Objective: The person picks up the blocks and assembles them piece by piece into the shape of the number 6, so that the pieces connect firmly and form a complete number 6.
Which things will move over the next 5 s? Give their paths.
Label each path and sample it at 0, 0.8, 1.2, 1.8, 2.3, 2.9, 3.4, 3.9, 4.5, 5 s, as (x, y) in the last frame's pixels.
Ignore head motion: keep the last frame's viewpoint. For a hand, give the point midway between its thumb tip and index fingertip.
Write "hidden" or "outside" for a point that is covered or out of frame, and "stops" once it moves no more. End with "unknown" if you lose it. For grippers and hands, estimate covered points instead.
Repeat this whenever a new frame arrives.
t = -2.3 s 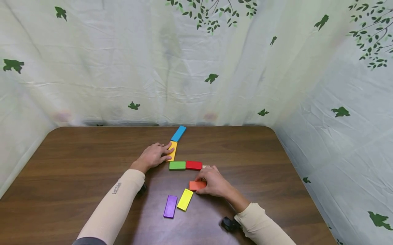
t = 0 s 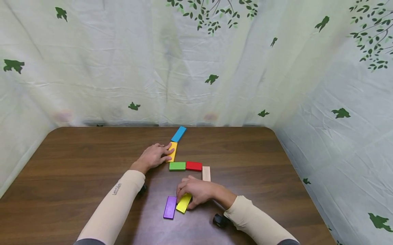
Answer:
bright yellow block: (184, 202) (176, 200) (175, 191) (176, 187) stops
right hand: (176, 206) (168, 202) (167, 194) (166, 188) (167, 188) (166, 188) (167, 188) stops

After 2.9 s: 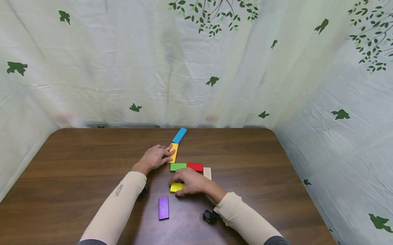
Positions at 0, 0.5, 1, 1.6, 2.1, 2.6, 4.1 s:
left hand: (168, 155) (168, 155) (168, 155) (168, 155) (168, 155) (168, 156) (160, 188)

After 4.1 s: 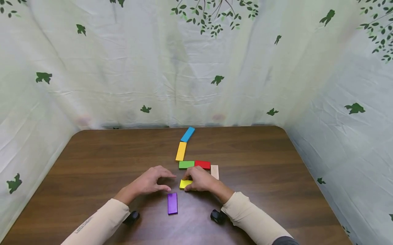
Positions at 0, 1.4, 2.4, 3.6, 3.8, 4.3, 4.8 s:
purple block: (173, 203) (172, 203) (171, 198) (172, 179) (173, 176) (173, 172) (173, 170)
left hand: (168, 184) (168, 204) (167, 198) (167, 179) (168, 176) (168, 173) (169, 170)

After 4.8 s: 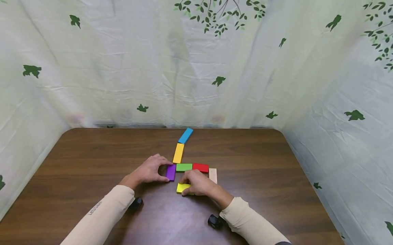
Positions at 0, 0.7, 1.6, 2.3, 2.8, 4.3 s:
left hand: (166, 173) (166, 171) (168, 169) (172, 165) stops

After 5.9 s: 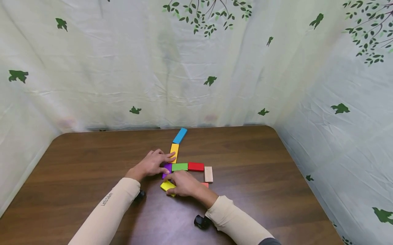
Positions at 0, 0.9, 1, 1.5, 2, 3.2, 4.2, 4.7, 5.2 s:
salmon-orange block: (203, 185) (203, 185) (203, 185) (201, 186) (199, 187) (195, 191) (186, 196) stops
right hand: (160, 188) (161, 189) (161, 188) (166, 185) (184, 187) (187, 191) (178, 197) (178, 197) (182, 189)

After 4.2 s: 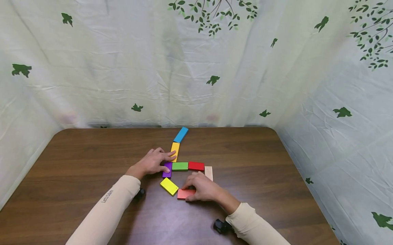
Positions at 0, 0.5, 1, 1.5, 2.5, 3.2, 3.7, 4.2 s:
natural wood block: (209, 173) (209, 173) (209, 173) (208, 173) (209, 175) (204, 182) (201, 184) (201, 184)
right hand: (178, 195) (177, 195) (182, 188) (196, 174) (204, 175) (199, 182) (196, 184) (195, 184)

